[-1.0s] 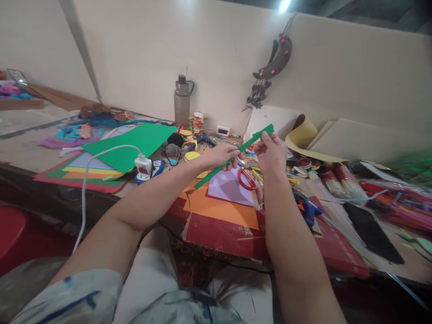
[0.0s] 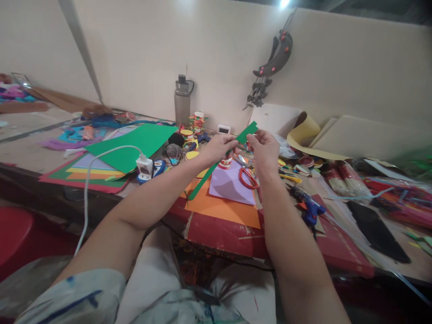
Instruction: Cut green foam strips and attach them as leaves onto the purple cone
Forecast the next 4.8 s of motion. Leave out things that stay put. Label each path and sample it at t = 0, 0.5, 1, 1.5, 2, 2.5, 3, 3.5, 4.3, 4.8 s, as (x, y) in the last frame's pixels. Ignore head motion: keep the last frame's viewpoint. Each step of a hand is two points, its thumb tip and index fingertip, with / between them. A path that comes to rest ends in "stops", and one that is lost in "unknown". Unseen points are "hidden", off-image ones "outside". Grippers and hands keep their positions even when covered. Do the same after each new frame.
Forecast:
short green foam piece: (250, 132) (254, 131) (252, 129) (251, 127) (252, 126) (256, 125) (256, 127) (256, 129) (254, 132) (260, 136)
left hand: (237, 143)/(239, 150) (239, 145)/(241, 152) (246, 139)/(242, 147) (247, 137)/(242, 148) (246, 137)/(242, 149) (244, 139)/(241, 148) (243, 141)/(242, 152) (243, 141)/(242, 153) (241, 142)/(239, 146) (233, 140)/(232, 143)
right hand: (246, 134)/(251, 131) (249, 133)/(250, 136) (248, 131)/(250, 134) (247, 132)/(249, 129) (247, 131)/(249, 132) (252, 128)/(256, 128) (251, 130)/(251, 135) (251, 130)/(253, 138) (249, 132)/(252, 137) (254, 133)/(259, 139)

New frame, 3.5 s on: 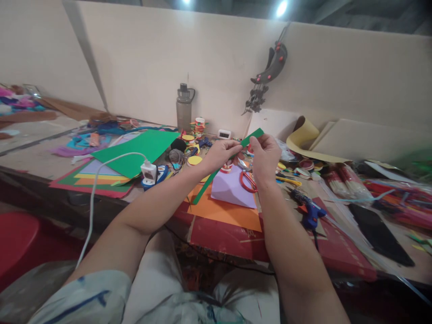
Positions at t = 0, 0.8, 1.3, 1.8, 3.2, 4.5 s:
long green foam strips: (223, 165) (222, 165) (219, 160) (214, 154) (212, 153) (210, 160)
short green foam piece: (255, 135) (253, 137) (260, 141) (228, 184) stops
red-handled scissors: (246, 180) (246, 180) (246, 180) (246, 180) (258, 158) (244, 169)
left hand: (244, 146)/(242, 157) (241, 147)/(240, 151) (233, 145)/(232, 148) (224, 138)/(224, 140) (221, 140)/(221, 143) (224, 150)/(224, 152)

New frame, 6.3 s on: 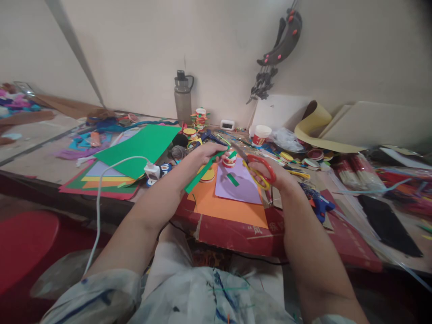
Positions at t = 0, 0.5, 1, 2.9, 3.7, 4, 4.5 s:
long green foam strips: (205, 170) (210, 167) (211, 168) (222, 172) (225, 168) stops
short green foam piece: (232, 156) (232, 156) (233, 155) (240, 150) (244, 147) (243, 149) (247, 145)
left hand: (227, 149)/(227, 152) (227, 138)/(227, 140) (227, 139)/(227, 142) (243, 143)/(242, 144) (243, 143)/(240, 150) (242, 143)/(239, 148) (247, 148)/(245, 148)

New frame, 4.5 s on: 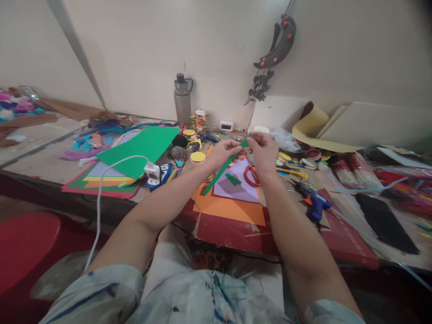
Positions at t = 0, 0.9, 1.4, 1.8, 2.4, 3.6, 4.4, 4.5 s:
long green foam strips: (223, 167) (224, 167) (223, 169) (227, 167) (227, 166) (221, 154) stops
short green foam piece: (244, 144) (244, 141) (243, 143) (248, 143) (248, 144) (239, 152) (229, 157) (229, 157)
left hand: (245, 148)/(243, 148) (244, 145)/(240, 149) (243, 146)/(241, 150) (244, 149)/(243, 153) (242, 151)/(242, 153) (228, 141)/(228, 143) stops
right hand: (247, 139)/(248, 135) (245, 140)/(246, 134) (247, 138)/(248, 140) (254, 136)/(255, 139) (254, 136)/(254, 140) (243, 145)/(245, 145) (247, 157)/(250, 157) (249, 161)/(253, 159)

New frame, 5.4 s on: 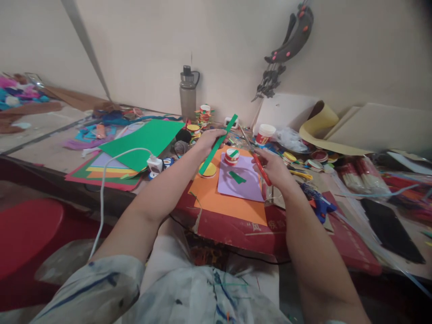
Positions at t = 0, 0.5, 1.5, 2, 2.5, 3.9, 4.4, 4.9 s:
long green foam strips: (219, 144) (219, 151) (219, 153) (217, 159) (209, 157) (215, 156) stops
red-handled scissors: (257, 161) (254, 162) (254, 166) (255, 168) (258, 161) (257, 177) stops
left hand: (227, 133)/(227, 135) (231, 141)/(233, 143) (231, 146)/(231, 149) (231, 153)/(232, 153) (229, 142)/(229, 142) (228, 135)/(227, 137) stops
right hand: (253, 166)/(249, 151) (251, 171)/(244, 161) unknown

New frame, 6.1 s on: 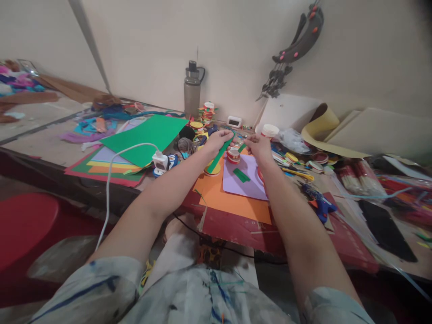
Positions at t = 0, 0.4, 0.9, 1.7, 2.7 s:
long green foam strips: (219, 155) (228, 162) (237, 161) stops
short green foam piece: (242, 148) (244, 147) (252, 142) (255, 137) (255, 141)
left hand: (233, 134)/(233, 136) (248, 139)/(244, 141) (252, 139)/(250, 144) (258, 137)/(250, 143) (260, 141)/(254, 143)
right hand: (242, 142)/(245, 142) (244, 136)/(247, 138) (253, 135)/(257, 142) (256, 136)/(258, 134) (258, 135)/(258, 138)

